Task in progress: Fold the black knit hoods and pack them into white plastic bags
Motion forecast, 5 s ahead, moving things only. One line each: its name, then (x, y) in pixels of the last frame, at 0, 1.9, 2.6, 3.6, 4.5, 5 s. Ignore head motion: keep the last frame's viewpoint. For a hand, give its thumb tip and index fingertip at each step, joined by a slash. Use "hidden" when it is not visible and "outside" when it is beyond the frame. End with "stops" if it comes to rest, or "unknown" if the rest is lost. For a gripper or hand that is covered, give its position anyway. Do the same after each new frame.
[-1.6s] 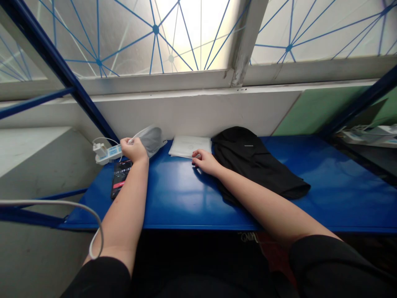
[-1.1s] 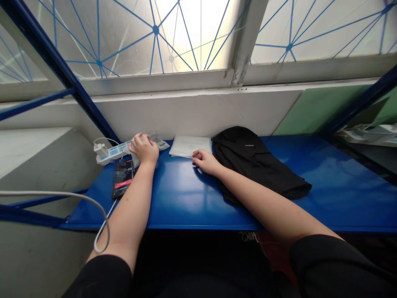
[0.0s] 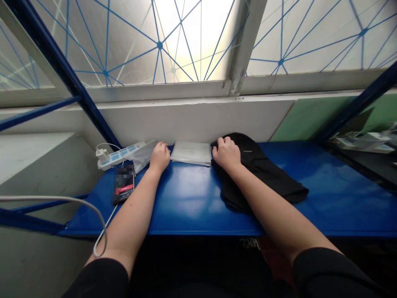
black knit hood: (256, 168) (197, 172) (198, 171) (197, 171) (194, 175) (193, 176)
left hand: (165, 148)/(167, 144) (175, 148)/(184, 150) (184, 160)/(177, 158) (226, 185)/(229, 175) (205, 195)/(198, 177) (186, 159)/(181, 158)
right hand: (215, 148)/(219, 144) (209, 144)/(210, 143) (210, 145)/(214, 147) (214, 143)/(217, 143) (188, 152)/(188, 144) (196, 151)/(205, 157)

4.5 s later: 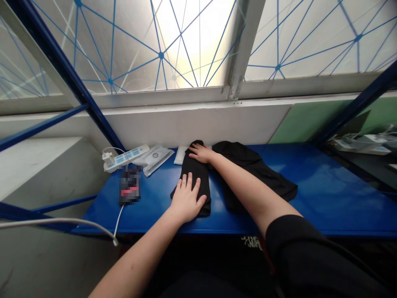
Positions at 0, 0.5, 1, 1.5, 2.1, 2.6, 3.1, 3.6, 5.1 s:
black knit hood: (195, 177) (195, 178) (194, 175) (196, 179) (197, 179) (194, 183) (193, 176) (193, 169) (194, 166)
left hand: (205, 196)/(199, 179) (188, 162)/(182, 161) (188, 158)/(182, 153) (191, 163)/(193, 156) (191, 164)/(193, 157) (187, 166)/(189, 160) (190, 161)/(190, 155) (190, 159)/(189, 154) (191, 165)/(190, 153)
right hand: (190, 154)/(189, 147) (197, 154)/(206, 159) (198, 159)/(196, 153) (198, 164)/(195, 158) (199, 163)/(196, 156) (202, 167)/(203, 164) (204, 155)/(199, 150) (196, 164)/(194, 157) (199, 164)/(199, 156)

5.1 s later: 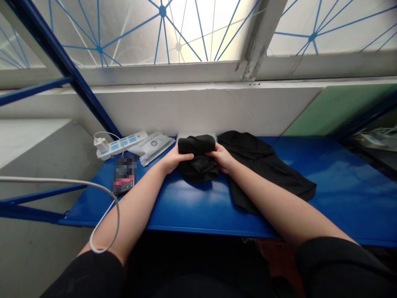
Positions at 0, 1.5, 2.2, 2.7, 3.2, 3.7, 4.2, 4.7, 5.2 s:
black knit hood: (197, 157) (195, 167) (197, 161) (194, 149) (202, 150) (209, 146) (199, 159) (201, 160) (202, 156)
white plastic bag: (195, 134) (195, 134) (195, 134) (195, 134) (195, 134) (185, 146) (192, 140) (187, 140) (191, 137)
left hand: (194, 156)/(194, 142) (189, 152)/(195, 149) (197, 155)/(191, 142) (192, 145)/(188, 143) (188, 145)/(192, 138) (189, 153)/(190, 155) (185, 147)/(187, 150) (190, 148)/(192, 151) (185, 153)/(188, 148)
right hand: (204, 154)/(204, 145) (202, 162)/(198, 162) (199, 158)/(208, 153) (196, 161)/(198, 143) (200, 153)/(205, 143) (211, 144)/(214, 137) (198, 161)/(195, 152) (197, 158)/(196, 144) (202, 149)/(201, 146)

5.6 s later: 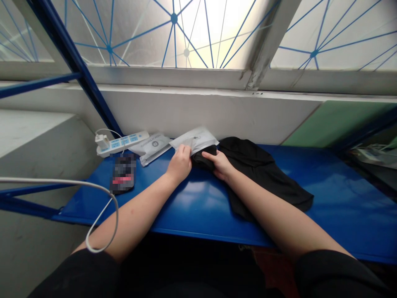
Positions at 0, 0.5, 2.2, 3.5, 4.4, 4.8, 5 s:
white plastic bag: (194, 141) (193, 140) (197, 156) (192, 171) (192, 171) (202, 162) (194, 162)
left hand: (187, 157)/(192, 155) (191, 156)/(195, 153) (206, 163)/(202, 165) (198, 163)/(198, 153) (193, 161)/(196, 152) (198, 161)/(196, 157) (193, 159)/(191, 158)
right hand: (202, 154)/(202, 150) (206, 151)/(203, 150) (196, 150)/(191, 155) (200, 154)/(197, 152) (201, 156)/(199, 155) (202, 154)/(198, 155) (200, 158)/(195, 158)

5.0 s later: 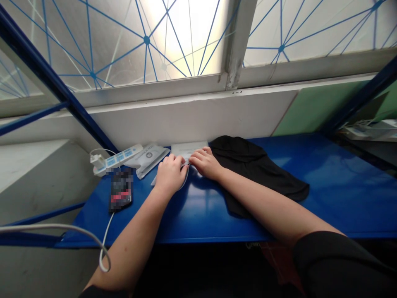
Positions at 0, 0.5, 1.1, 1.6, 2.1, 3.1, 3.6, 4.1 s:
white plastic bag: (177, 170) (182, 163) (186, 158) (186, 156) (184, 155) (183, 156) (179, 152) (156, 157)
left hand: (185, 165)/(183, 164) (185, 163)/(186, 161) (187, 162)/(187, 162) (178, 157)/(177, 160) (171, 156)/(170, 159) (168, 156)/(170, 158) (169, 158)/(172, 145) (174, 162)/(167, 155)
right hand: (192, 162)/(188, 163) (191, 163)/(191, 163) (194, 161)/(190, 162) (198, 153)/(194, 154) (202, 148)/(198, 150) (198, 153)/(197, 154) (197, 155)/(191, 146) (198, 160)/(198, 162)

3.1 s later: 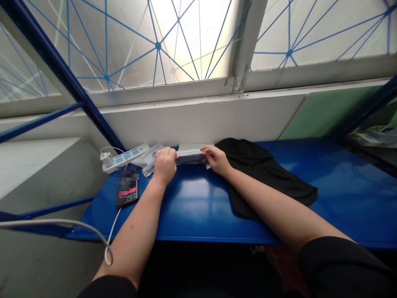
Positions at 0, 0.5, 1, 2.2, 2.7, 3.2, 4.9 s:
white plastic bag: (189, 156) (186, 153) (163, 157) stops
black knit hood: (262, 173) (262, 173) (262, 173) (269, 175) (260, 170) (203, 198) (203, 192)
left hand: (175, 156)/(177, 158) (176, 158)/(179, 145) (180, 162)/(174, 155) (200, 167)/(195, 157) (202, 168)/(201, 166) unknown
right hand: (204, 153)/(203, 155) (203, 156)/(198, 147) (204, 161)/(203, 163) (239, 165)/(240, 166) (248, 138)/(247, 150) (212, 163)/(217, 161) (199, 167)/(201, 164)

